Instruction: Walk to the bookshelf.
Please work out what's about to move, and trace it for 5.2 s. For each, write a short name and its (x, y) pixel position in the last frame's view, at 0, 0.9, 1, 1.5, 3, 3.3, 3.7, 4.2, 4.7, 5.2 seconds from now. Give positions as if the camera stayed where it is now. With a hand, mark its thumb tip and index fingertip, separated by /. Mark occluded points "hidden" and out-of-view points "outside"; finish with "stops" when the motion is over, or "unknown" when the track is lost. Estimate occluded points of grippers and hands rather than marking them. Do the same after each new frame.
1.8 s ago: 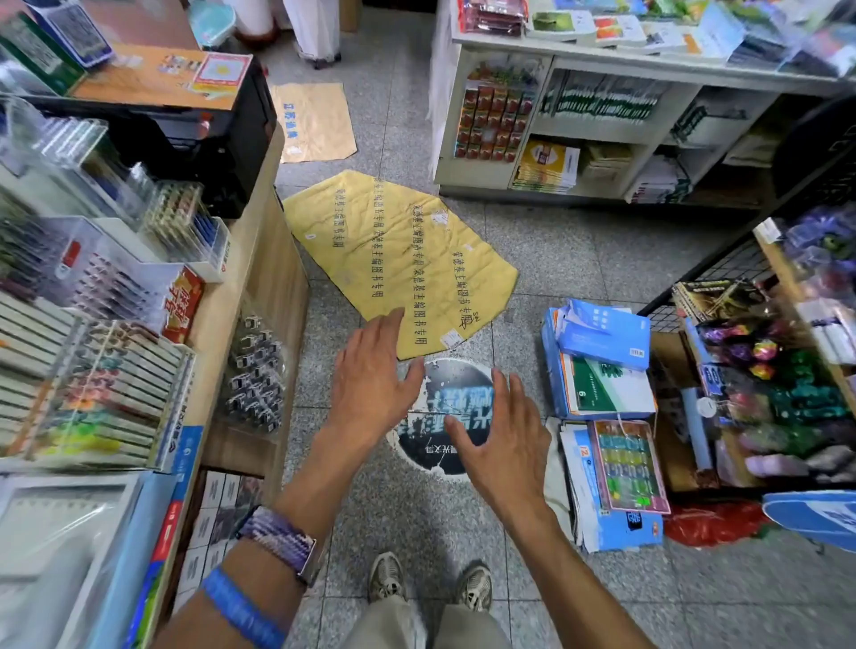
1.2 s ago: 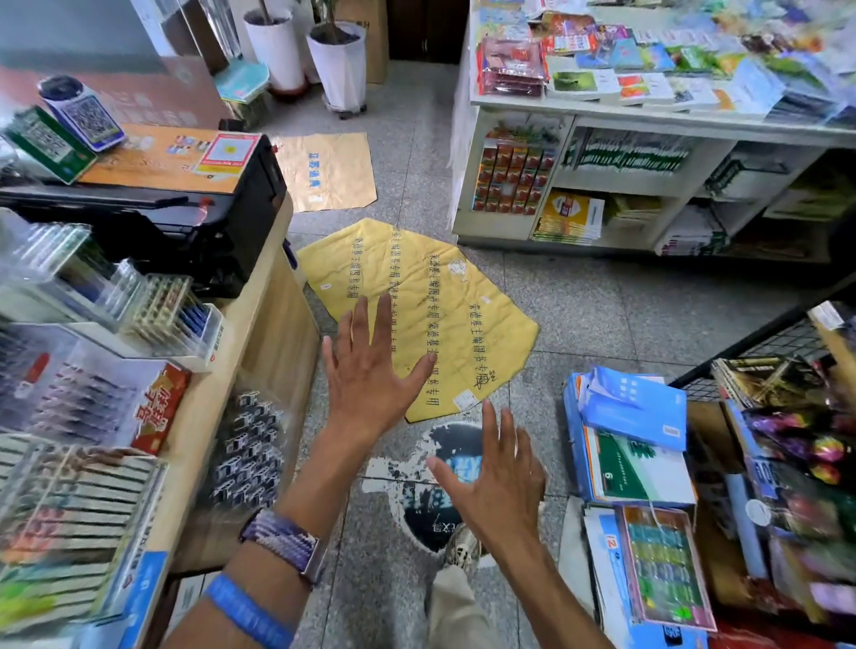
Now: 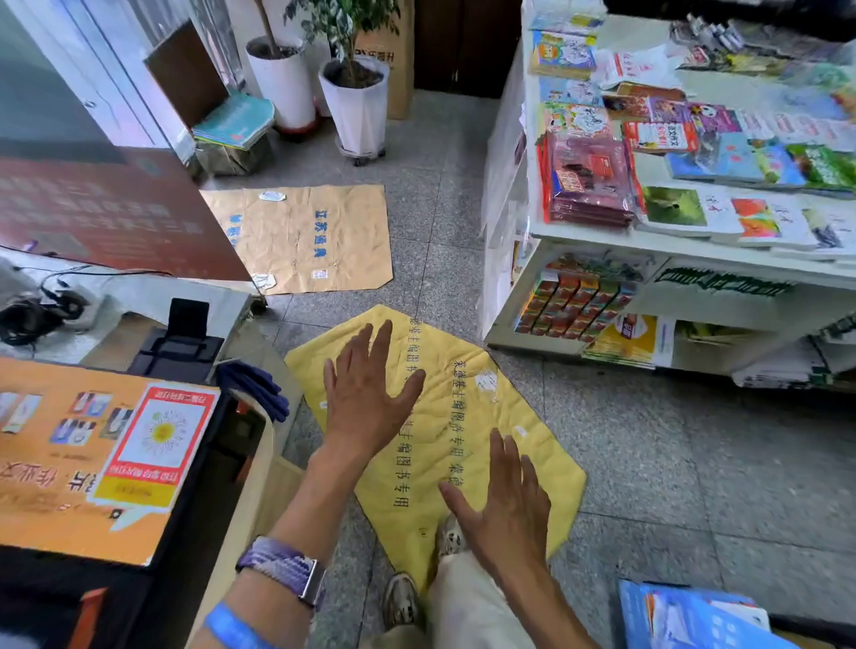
left hand: (420, 366)/(384, 318) (421, 121)/(400, 99) (421, 105)/(401, 85) (429, 23)/(414, 8) outside outside outside outside outside outside
right hand: (446, 483)/(498, 426) (446, 173)/(476, 164) (444, 155)/(472, 147) (444, 58)/(468, 66) outside outside outside outside outside outside

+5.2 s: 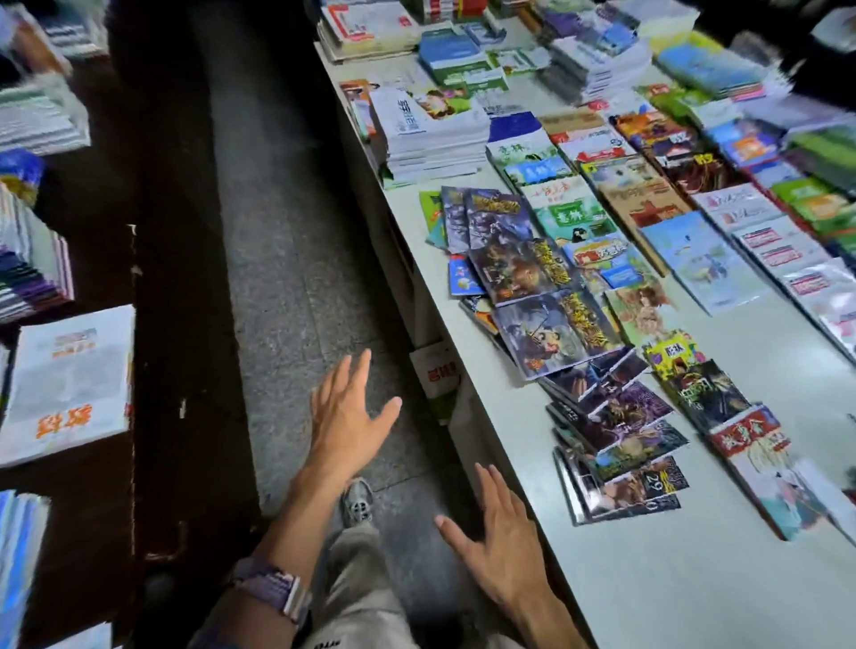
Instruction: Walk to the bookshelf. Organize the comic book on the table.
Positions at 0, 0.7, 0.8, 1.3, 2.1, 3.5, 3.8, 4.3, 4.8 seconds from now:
dark fantasy comic books with gold title: (555, 331) (555, 331) (555, 331) (555, 331) (555, 332) (529, 289) (530, 286) (533, 320) (523, 302)
left hand: (396, 394)/(360, 346) (379, 260)/(367, 222) (397, 251)/(388, 213) (500, 239)/(505, 207) (535, 257)/(543, 235) (505, 263)/(506, 256) (501, 261)/(504, 257) (492, 287)/(491, 287) (487, 270)/(485, 272)
right hand: (442, 515)/(481, 458) (408, 317)/(454, 308) (425, 309)/(470, 301) (497, 277)/(534, 289) (534, 320)/(570, 356) (522, 297)/(530, 313) (533, 278)/(527, 305) (526, 325)/(525, 331) (519, 300)/(521, 311)

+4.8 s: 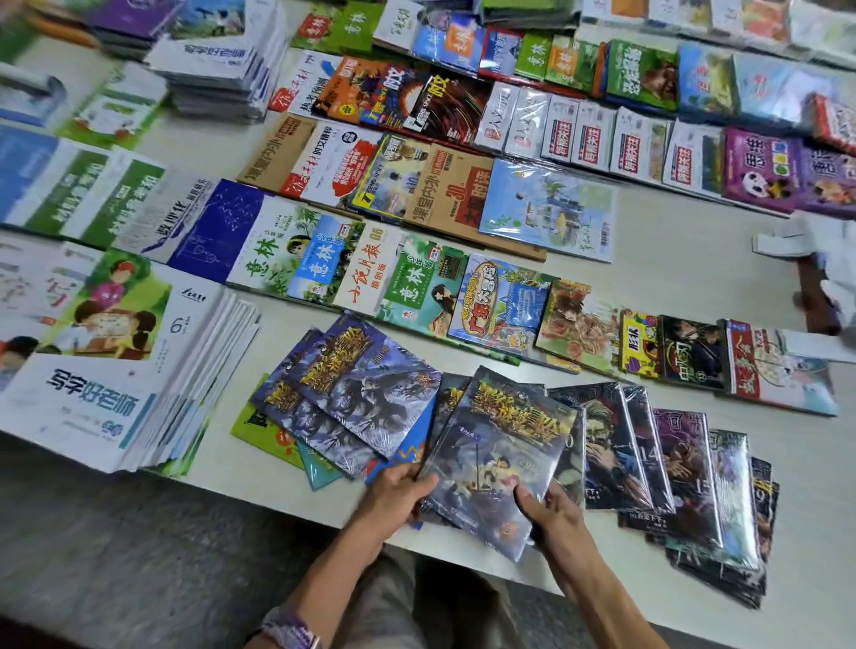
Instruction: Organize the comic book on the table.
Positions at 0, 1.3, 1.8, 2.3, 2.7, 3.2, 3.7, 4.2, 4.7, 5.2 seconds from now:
dark fantasy comic books with gold title: (499, 459) (361, 392) (354, 415) (407, 371) (383, 384) (390, 382) (376, 310) stops
purple fantasy comic books with gold title: (352, 391) (277, 385) (272, 372) (359, 314) hidden hidden hidden hidden hidden hidden
blue cartoon comic book: (408, 448) (408, 448) (408, 448) (408, 448) (408, 448) (408, 448) (408, 448) (408, 454) (433, 439) (433, 439)
teal cartoon comic book: (320, 467) (320, 467) (320, 467) (320, 467) (320, 467) (320, 467) (325, 431) (327, 423) (328, 418) (300, 414)
left hand: (436, 478)/(436, 482) (335, 436)/(314, 438) (343, 434)/(322, 414) (388, 422)/(361, 373) (373, 420)/(343, 367) (366, 412)/(359, 386) (315, 387)/(313, 373) (328, 462)/(312, 445) (335, 449)/(284, 458) (315, 460)/(312, 452)
right hand: (514, 488)/(510, 475) (373, 372)/(407, 355) (372, 404)/(395, 407) (416, 392)/(439, 342) (404, 421)/(423, 359) (409, 412)/(423, 377) (399, 302)/(409, 314) (438, 385)/(442, 377) (360, 467)/(365, 431) (324, 449)/(332, 410)

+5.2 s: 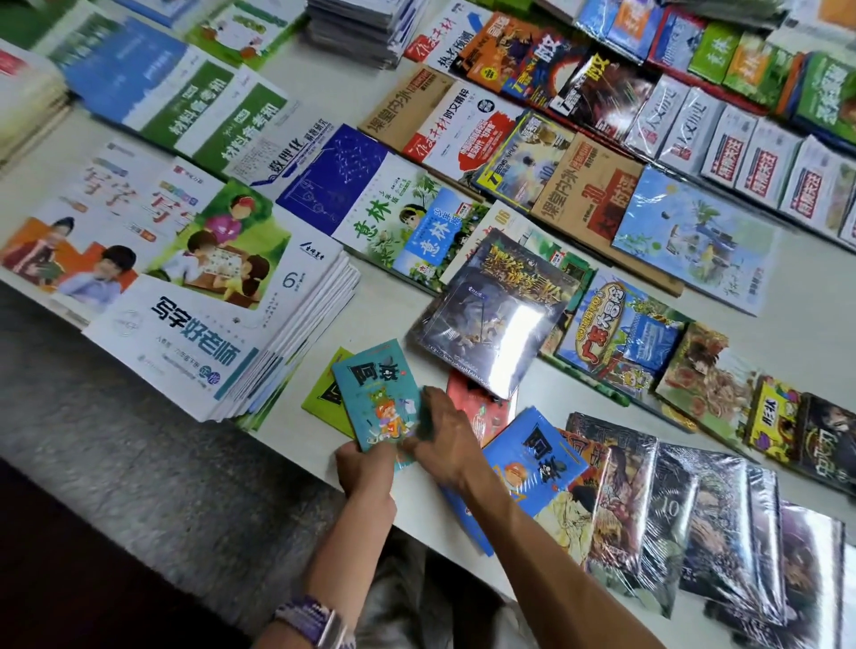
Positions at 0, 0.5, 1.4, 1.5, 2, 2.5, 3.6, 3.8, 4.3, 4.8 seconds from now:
blue cartoon comic book: (524, 471) (524, 471) (487, 483) (484, 493) (376, 481) (366, 465) (403, 432) (423, 430) (365, 439) (367, 432)
teal cartoon comic book: (381, 399) (374, 432) (369, 443) (369, 443) hidden hidden hidden hidden hidden hidden
red cartoon comic book: (481, 408) (472, 418) (500, 405) (499, 409) (391, 395) (373, 382) hidden hidden hidden hidden
manga stack with orange volume 5 cover: (572, 506) (572, 506) (572, 506) (572, 506) (572, 506) (572, 506) (572, 506) (572, 506) (572, 506) (600, 508)
left hand: (391, 453)/(387, 442) (381, 454)/(364, 435) (480, 465)/(476, 467) (480, 475)/(478, 474) (365, 464)/(362, 472) (366, 452)/(332, 441) (401, 441)/(386, 409) (419, 420)/(410, 396) (349, 429)/(356, 402) (449, 463)/(444, 430)
right hand: (406, 446)/(419, 404) (436, 479)/(442, 449) (520, 490)/(529, 461) (516, 498)/(522, 469) (411, 486)/(415, 475) (385, 471)/(396, 453) (424, 445)/(424, 418) (441, 436)/(445, 422) (379, 476)/(390, 443) (573, 485)/(579, 469)

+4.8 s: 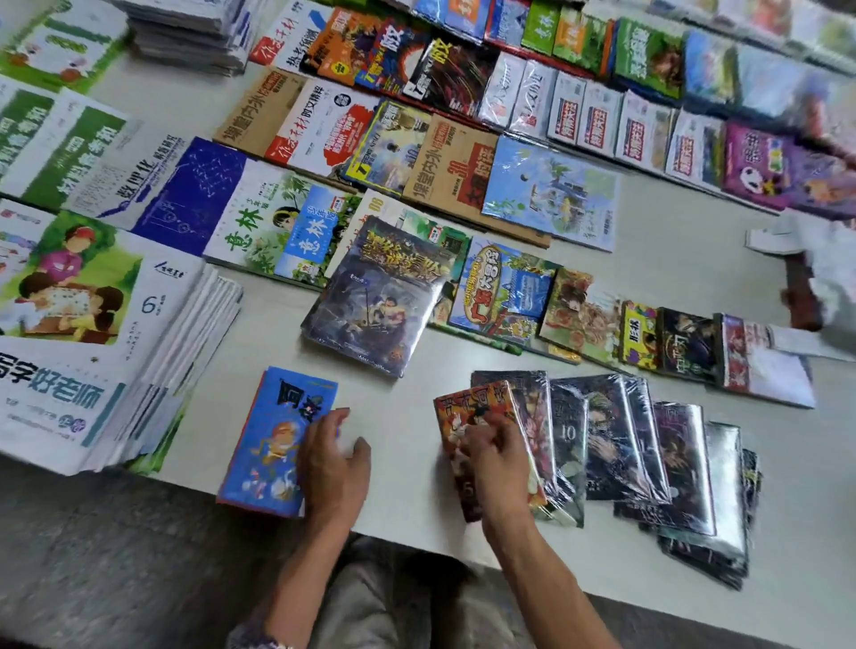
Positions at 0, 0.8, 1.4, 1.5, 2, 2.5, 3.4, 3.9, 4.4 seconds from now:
manga stack with orange volume 5 cover: (484, 446) (525, 454) (581, 454) (586, 454) (557, 430) (550, 454) (502, 446) stops
manga stack with purple volume 15 cover: (679, 466) (679, 466) (679, 466) (679, 466) (679, 466) (679, 466) (679, 466) (638, 457) (698, 488)
left hand: (361, 449)/(350, 418) (528, 458)/(501, 429) (581, 465)/(558, 433) (592, 465)/(566, 434) (580, 484)/(553, 425) (578, 494)/(531, 419) (617, 446)/(613, 422) (659, 457)/(608, 433) (723, 521)/(669, 450)
right hand: (475, 436)/(479, 420) (616, 458)/(623, 451) (632, 427)/(637, 434) (618, 441)/(641, 431) (584, 474)/(606, 421) (554, 495)/(560, 441) (628, 463)/(630, 452) (747, 501)/(738, 524) (734, 486)/(725, 486)

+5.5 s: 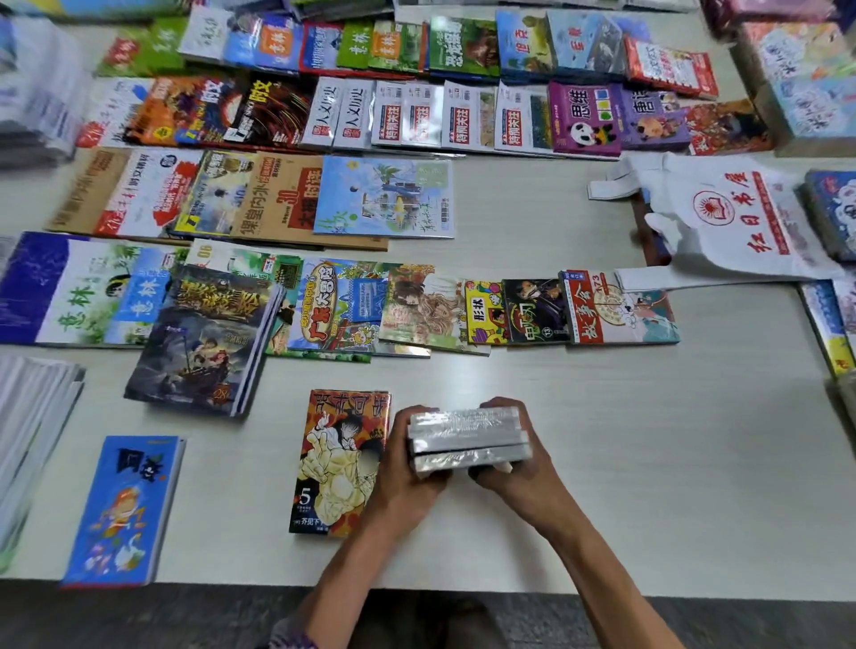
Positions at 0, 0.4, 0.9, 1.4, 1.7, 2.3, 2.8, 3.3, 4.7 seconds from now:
dark fantasy comic books with gold title: (205, 340) (205, 340) (205, 340) (205, 340) (205, 340) (208, 340) (225, 356) (228, 397) outside
manga stack with purple volume 15 cover: (468, 440) (453, 432) (475, 477) (463, 472) (474, 460) (474, 460) (474, 460) (474, 460) hidden
left hand: (452, 475)/(433, 422) (454, 467)/(423, 412) (465, 460)/(446, 443) (331, 439)/(329, 417) (149, 396)/(141, 381) (166, 355)/(171, 358) (187, 397)/(188, 378) (193, 436)/(189, 415) outside
right hand: (478, 473)/(483, 421) (462, 453)/(473, 415) (481, 457)/(486, 459) (416, 438)/(422, 415) (250, 420)/(261, 388) (224, 369)/(232, 370) (235, 395)/(254, 376) (267, 413)/(254, 380) outside

